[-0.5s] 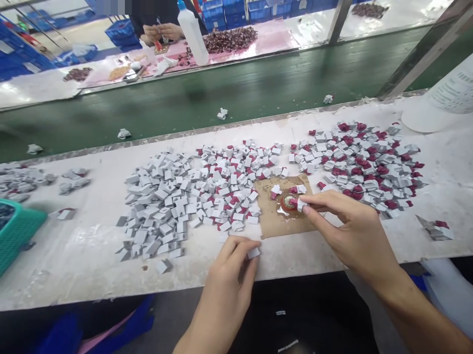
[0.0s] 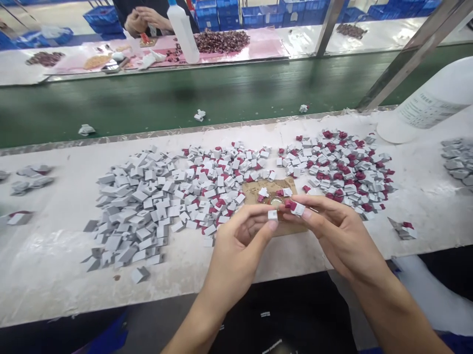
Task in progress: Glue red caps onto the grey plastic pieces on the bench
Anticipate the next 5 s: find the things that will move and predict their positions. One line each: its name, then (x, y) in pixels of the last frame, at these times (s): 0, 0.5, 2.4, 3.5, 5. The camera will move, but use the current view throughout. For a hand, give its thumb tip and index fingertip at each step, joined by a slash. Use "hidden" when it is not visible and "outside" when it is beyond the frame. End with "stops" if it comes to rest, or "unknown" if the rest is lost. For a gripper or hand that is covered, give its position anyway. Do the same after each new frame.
grey piece with red cap: (295, 207) (288, 220) (96, 127) stops
grey piece with red cap: (303, 108) (303, 108) (320, 224) (297, 208) (298, 221)
small grey plastic piece: hidden hidden (158, 163) (237, 255) (279, 219)
left hand: (280, 218)/(279, 210) (285, 219)/(287, 214) (159, 164)/(165, 165) (233, 261)/(247, 250) (283, 220)/(281, 216)
right hand: (298, 206)/(291, 198) (290, 219)/(282, 209) (326, 233)/(321, 223) (302, 214)/(294, 209) (299, 222)/(292, 213)

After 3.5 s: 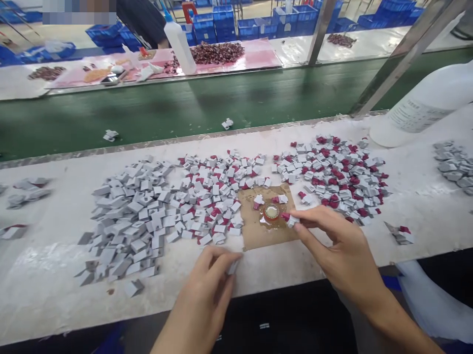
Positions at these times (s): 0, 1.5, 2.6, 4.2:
grey piece with red cap: (290, 218) (289, 232) (253, 115) (230, 125)
small grey plastic piece: (234, 265) (273, 229) hidden hidden
grey piece with red cap: hidden (329, 123) (309, 110) hidden
left hand: (230, 272)/(243, 260) (278, 229)/(276, 226) (249, 125)/(249, 123) (166, 248)/(170, 235)
right hand: (298, 223)/(289, 218) (294, 232)/(287, 222) (306, 115)/(304, 104) unknown

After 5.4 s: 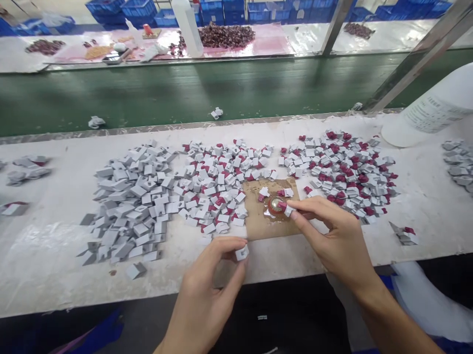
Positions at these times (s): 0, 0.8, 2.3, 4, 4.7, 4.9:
grey piece with red cap: (285, 208) (298, 215) (290, 210) (247, 107) stops
small grey plastic piece: (242, 253) (283, 214) (273, 215) hidden hidden hidden
grey piece with red cap: (358, 106) (358, 106) (358, 106) (329, 175) (318, 225) (310, 219)
small grey plastic piece: hidden hidden hidden (161, 203) (254, 250) (252, 258)
left hand: (241, 255)/(248, 247) (290, 220)/(294, 216) (282, 220)/(281, 207) (156, 206)/(160, 201) (245, 261)/(257, 247) (248, 265)/(257, 251)
right hand: (293, 211)/(284, 205) (297, 219)/(293, 211) (286, 227)/(285, 211) (330, 191)/(319, 180) (319, 230)/(315, 225) (311, 224)/(308, 216)

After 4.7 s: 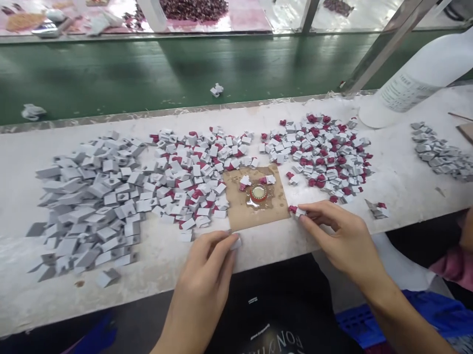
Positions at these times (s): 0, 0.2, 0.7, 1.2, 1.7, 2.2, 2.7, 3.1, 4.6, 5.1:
grey piece with red cap: (297, 210) (288, 205) (261, 194) (272, 190) (271, 199) (251, 168) (262, 90) hidden (162, 95) (162, 95)
small grey plastic piece: (236, 242) (235, 250) (233, 254) (245, 211) (258, 198) (240, 166) hidden hidden hidden hidden
grey piece with red cap: hidden (327, 82) (327, 82) (327, 82) (327, 82) (327, 82) (282, 89) (289, 86) (298, 207) (259, 196)
small grey plastic piece: hidden hidden hidden hidden hidden hidden hidden hidden (125, 214) (222, 252)
left hand: (228, 254)/(239, 238) (231, 258)/(239, 242) (232, 258)/(244, 250) (250, 215)/(250, 210) (268, 200)/(266, 196) (245, 164)/(250, 160) (263, 89)/(258, 89) (274, 73)/(269, 82) (123, 229)/(129, 217) (223, 257)/(228, 241)
right hand: (299, 215)/(295, 210) (291, 209)/(288, 202) (273, 198)/(260, 192) (275, 193)/(270, 185) (274, 201)/(270, 192) (273, 149)/(262, 137) (279, 91)/(280, 87) (279, 99)/(288, 89) (308, 213)/(304, 205) (276, 198)/(267, 195)

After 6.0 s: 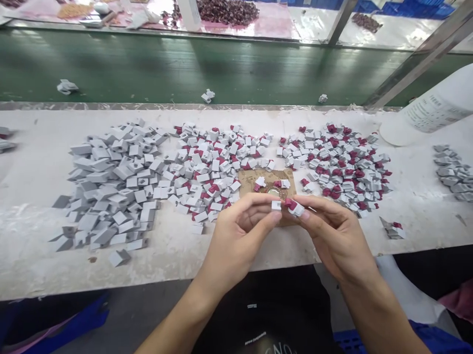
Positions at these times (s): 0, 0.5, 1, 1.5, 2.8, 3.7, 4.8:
grey piece with red cap: (295, 207) (289, 206) (266, 108) hidden (97, 83) stops
grey piece with red cap: (323, 98) (323, 98) (300, 97) (317, 73) (314, 228) (302, 225) (300, 226)
left hand: (285, 211)/(285, 202) (285, 210)/(288, 208) (267, 112)/(270, 100) (283, 100)/(288, 86) (174, 228)/(171, 226) (186, 230)/(201, 220) (183, 231)/(192, 219)
right hand: (297, 208)/(294, 198) (288, 213)/(285, 201) (295, 97)/(292, 85) (313, 72)/(314, 69) (317, 235)/(318, 224) (308, 230)/(305, 223) (304, 230)/(301, 222)

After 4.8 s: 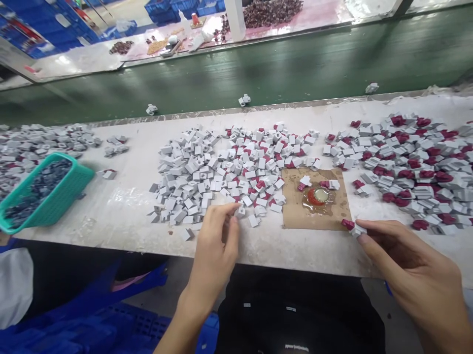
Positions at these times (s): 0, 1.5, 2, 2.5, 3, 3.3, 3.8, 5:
grey piece with red cap: (353, 228) (351, 203) (342, 196) (367, 196) (394, 202) (370, 149) (246, 49) (256, 59)
small grey plastic piece: hidden (253, 215) (279, 212) (320, 195) (329, 202) (309, 171) hidden hidden
left hand: (235, 217)/(242, 208) (248, 215)/(250, 213) (280, 218)/(282, 210) (334, 200)/(328, 193) (340, 206)/(342, 198) (316, 170)/(321, 168) (245, 85)/(245, 76) (176, 135)/(176, 140)
right hand: (358, 233)/(352, 224) (347, 205)/(343, 198) (341, 198)/(333, 194) (353, 198)/(348, 189) (345, 208)/(345, 197) (323, 168)/(308, 166) (251, 75)/(256, 82) unknown

